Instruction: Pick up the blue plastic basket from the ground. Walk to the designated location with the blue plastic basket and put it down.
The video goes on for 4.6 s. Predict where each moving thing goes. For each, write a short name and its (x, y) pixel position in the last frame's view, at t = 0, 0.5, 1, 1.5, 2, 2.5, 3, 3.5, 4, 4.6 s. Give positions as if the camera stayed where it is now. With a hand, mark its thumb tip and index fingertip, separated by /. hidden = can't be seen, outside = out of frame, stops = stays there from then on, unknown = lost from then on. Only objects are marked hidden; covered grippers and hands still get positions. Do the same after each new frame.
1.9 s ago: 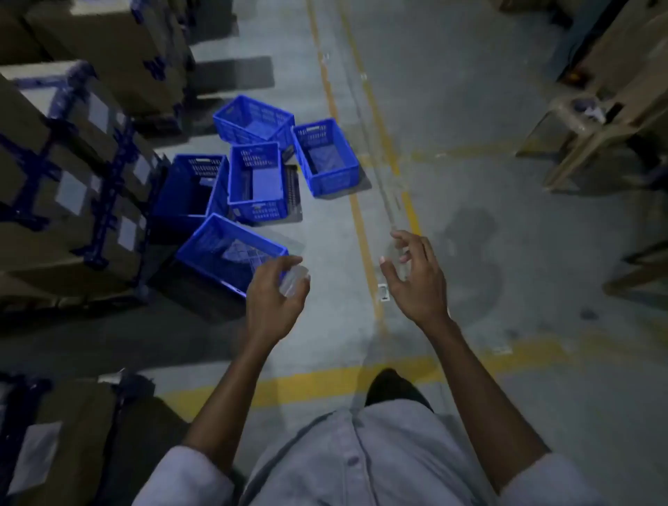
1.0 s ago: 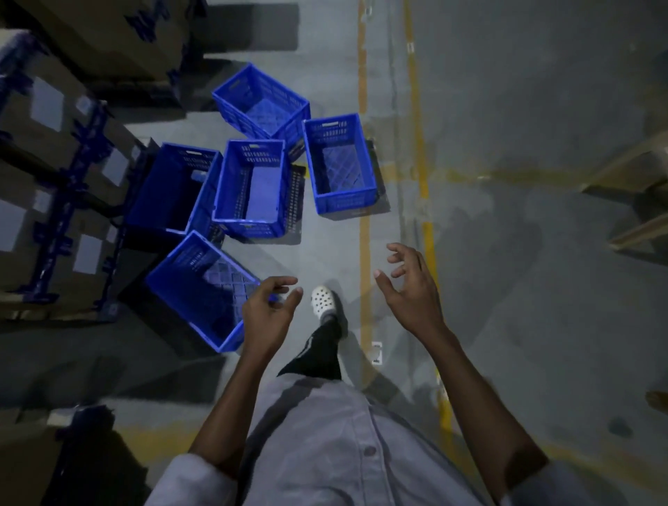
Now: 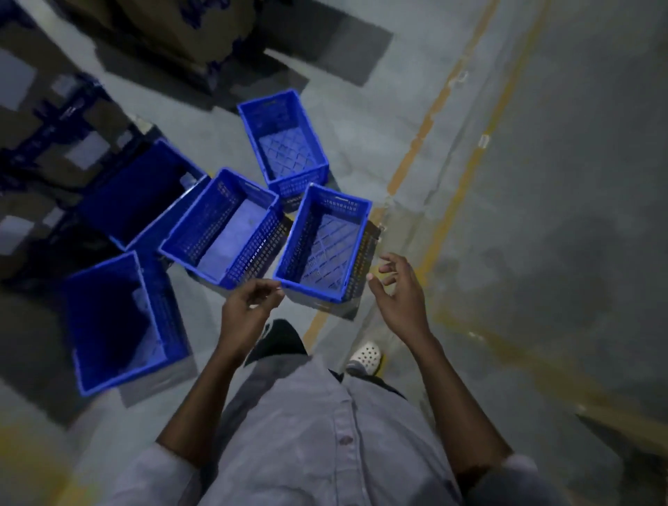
blue perforated plastic basket: (325, 245) (325, 245) (325, 245) (325, 245) (322, 245) (321, 244) (334, 231) (346, 203) (353, 172) (409, 81)
left hand: (279, 288)/(278, 283) (277, 255)/(271, 254) (309, 246)/(295, 255) (311, 257)/(297, 270) (313, 276)/(292, 300) (297, 274)/(288, 295) (290, 286)/(305, 295) (269, 275)/(294, 291) (251, 218)/(271, 237) (306, 54)/(310, 100)
right hand: (372, 269)/(381, 252) (358, 187)/(357, 171) (344, 148)/(336, 140) (330, 196)/(326, 191) (329, 207)/(324, 196) (323, 200)/(320, 189) (331, 170)/(327, 164) (342, 105)/(355, 129) (381, 64)/(387, 94) (491, 3)/(480, 36)

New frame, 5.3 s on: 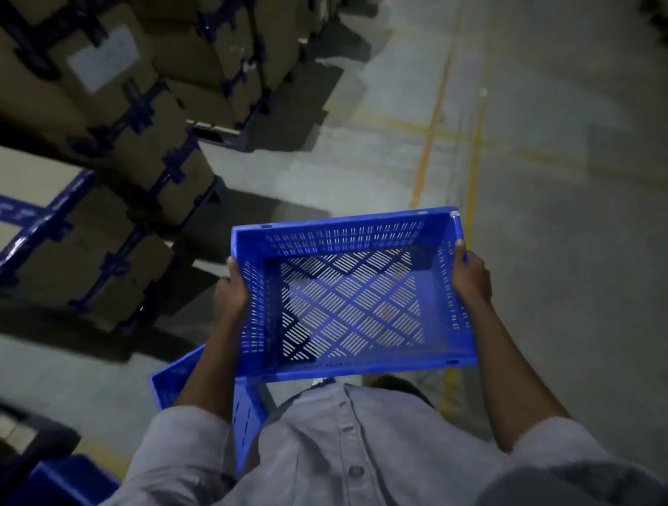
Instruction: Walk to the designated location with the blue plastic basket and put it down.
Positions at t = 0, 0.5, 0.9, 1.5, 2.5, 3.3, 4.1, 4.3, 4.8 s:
blue perforated plastic basket: (351, 295) (368, 182) (371, 109) (361, 38) outside outside outside outside outside
left hand: (230, 252)/(242, 284) (285, 138)/(285, 169) (296, 72)/(295, 108) (303, 7)/(303, 41) outside outside outside outside outside
right hand: (461, 233)/(455, 255) (463, 144)/(455, 171) (451, 71)/(446, 97) (428, 11)/(424, 35) outside outside outside outside outside

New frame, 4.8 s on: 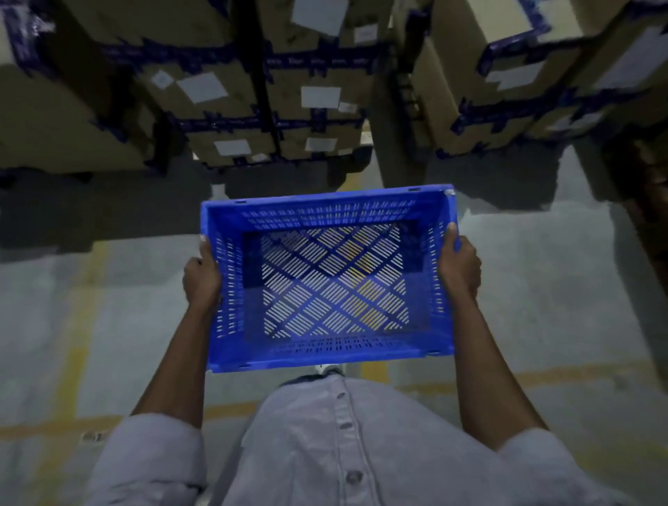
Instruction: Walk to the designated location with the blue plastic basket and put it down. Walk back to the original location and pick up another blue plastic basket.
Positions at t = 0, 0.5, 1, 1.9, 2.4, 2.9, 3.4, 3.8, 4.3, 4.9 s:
blue perforated plastic basket: (330, 278) (349, 270) (333, 284) (332, 290) (328, 290) (328, 290) (328, 290) (328, 290) hidden hidden
left hand: (203, 232)/(215, 263) (265, 243)/(267, 269) (272, 269)/(273, 286) (275, 281)/(271, 295) (289, 305)/(273, 320) (298, 332)/(280, 337) (233, 362)/(237, 360) (115, 431)/(123, 425) outside outside
right hand: (456, 218)/(447, 240) (426, 239)/(422, 257) (386, 261)/(386, 271) (381, 269)/(385, 276) (372, 265)/(379, 269) (357, 273)/(362, 270) (274, 312)/(274, 313) (117, 369)/(123, 374) outside outside

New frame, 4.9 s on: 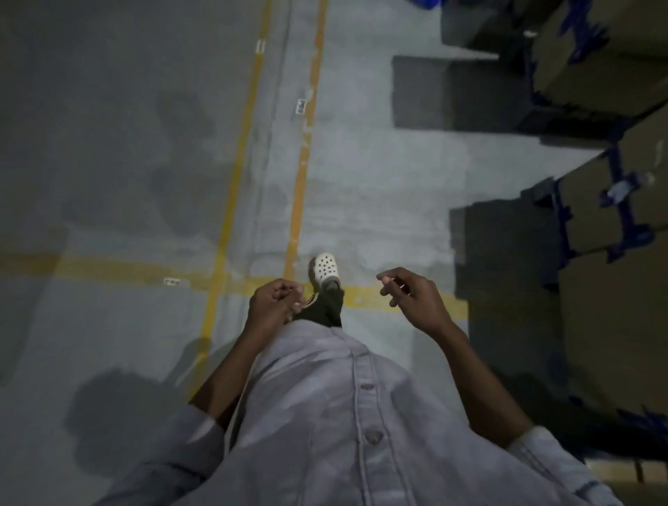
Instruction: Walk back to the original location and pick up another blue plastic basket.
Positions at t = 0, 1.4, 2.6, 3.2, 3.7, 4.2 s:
blue perforated plastic basket: (425, 3) (425, 3) (425, 3) (425, 3) outside outside
left hand: (298, 288)/(300, 289) outside outside outside outside outside
right hand: (386, 273)/(379, 275) outside outside outside outside outside

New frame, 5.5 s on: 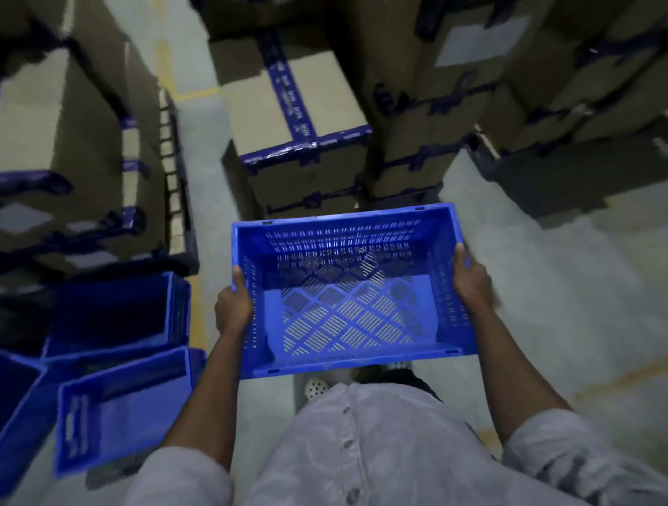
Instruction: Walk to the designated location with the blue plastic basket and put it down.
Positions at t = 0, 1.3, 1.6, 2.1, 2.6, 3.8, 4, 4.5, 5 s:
blue perforated plastic basket: (351, 291) (659, 271) outside outside outside outside outside outside outside
left hand: (237, 261)/(246, 296) (617, 170)/(564, 199) outside/(642, 181) outside outside outside outside outside outside
right hand: (461, 239)/(463, 268) outside outside outside outside outside outside outside outside

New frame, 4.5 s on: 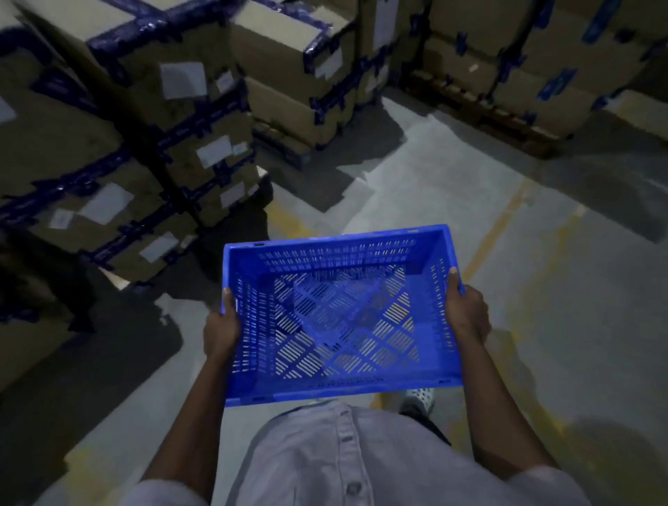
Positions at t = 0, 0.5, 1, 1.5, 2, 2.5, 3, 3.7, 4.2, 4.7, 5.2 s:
blue perforated plastic basket: (341, 315) (375, 259) (366, 227) (344, 250) (337, 278) stops
left hand: (227, 285)/(236, 321) (268, 280)/(288, 313) (274, 260)/(295, 293) (285, 294)/(306, 315) (298, 323)/(317, 332) (292, 320)/(311, 330) (291, 317)/(308, 331) (288, 314)/(304, 330) (290, 317)/(306, 330) (287, 311)/(302, 325) (283, 309)/(297, 326)
right hand: (456, 265)/(454, 294) (438, 176)/(442, 203) (405, 145)/(412, 173) (363, 186)/(372, 202) (343, 222)/(353, 232) (347, 223)/(354, 231) (349, 224)/(357, 233) (355, 227)/(363, 238) stops

